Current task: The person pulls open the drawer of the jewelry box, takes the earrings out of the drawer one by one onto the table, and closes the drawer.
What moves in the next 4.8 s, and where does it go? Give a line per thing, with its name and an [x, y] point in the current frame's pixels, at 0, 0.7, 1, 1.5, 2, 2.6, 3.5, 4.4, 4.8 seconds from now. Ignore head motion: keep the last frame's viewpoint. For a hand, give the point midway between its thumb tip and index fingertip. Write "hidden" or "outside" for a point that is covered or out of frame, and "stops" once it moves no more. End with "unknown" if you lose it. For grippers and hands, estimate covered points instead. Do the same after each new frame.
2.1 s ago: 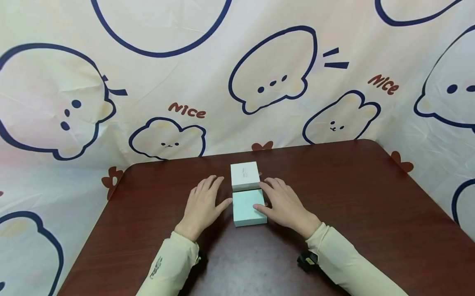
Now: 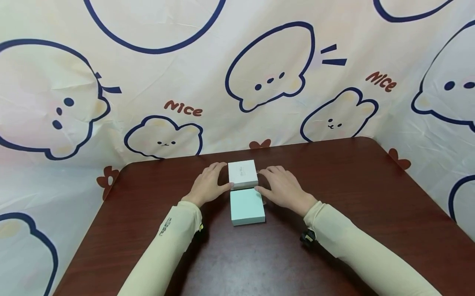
right hand: [253, 180] [252, 178] [253, 177] [252, 175] [254, 173] [254, 171] [253, 169] [253, 172] [254, 173]

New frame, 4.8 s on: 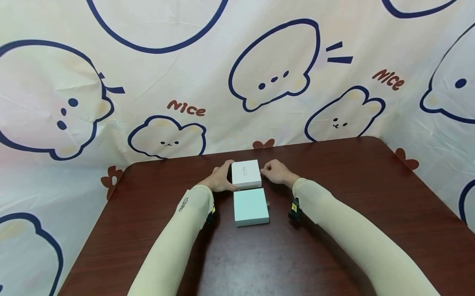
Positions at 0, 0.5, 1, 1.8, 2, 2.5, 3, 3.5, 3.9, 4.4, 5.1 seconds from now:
right hand: [257, 174] [258, 174] [259, 175] [260, 174] [261, 174] [263, 174] [265, 173] [267, 173] stops

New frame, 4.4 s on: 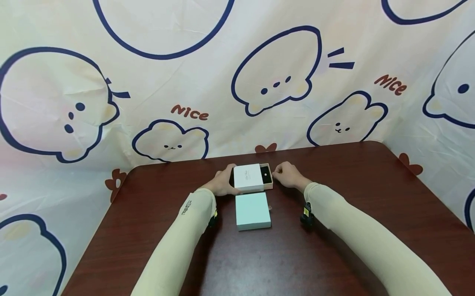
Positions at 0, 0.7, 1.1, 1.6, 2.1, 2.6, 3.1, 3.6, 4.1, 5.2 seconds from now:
right hand: [270, 177] [271, 177] [272, 176] [273, 176] [274, 176] [275, 176] [276, 176] [277, 176] [278, 175] [282, 174]

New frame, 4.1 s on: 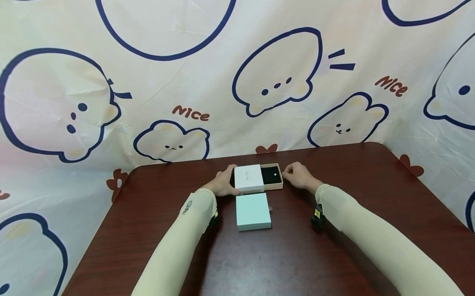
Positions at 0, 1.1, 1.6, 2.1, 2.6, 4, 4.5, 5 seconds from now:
right hand: [279, 176] [283, 175] [284, 175] [286, 175] [287, 175] [287, 171] [288, 167] [286, 164]

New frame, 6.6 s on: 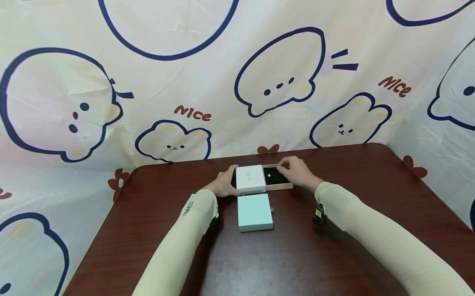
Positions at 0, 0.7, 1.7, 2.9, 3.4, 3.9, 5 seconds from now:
right hand: [272, 167] [269, 168] [263, 174] [263, 175] [263, 176] [264, 175] [266, 171]

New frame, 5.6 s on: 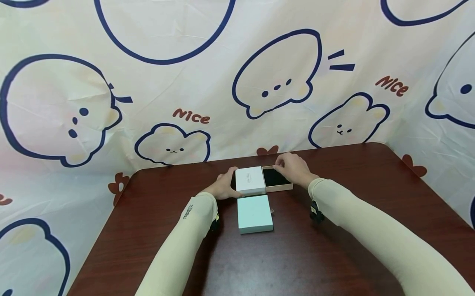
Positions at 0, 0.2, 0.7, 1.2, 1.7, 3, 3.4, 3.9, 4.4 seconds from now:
small pearl stud earring: [274, 168] [275, 166] [277, 164] [281, 163] [287, 161] [295, 163] [295, 166] stops
right hand: [270, 167] [271, 166] [273, 164] [277, 162] [283, 161] [292, 163] [292, 166] stops

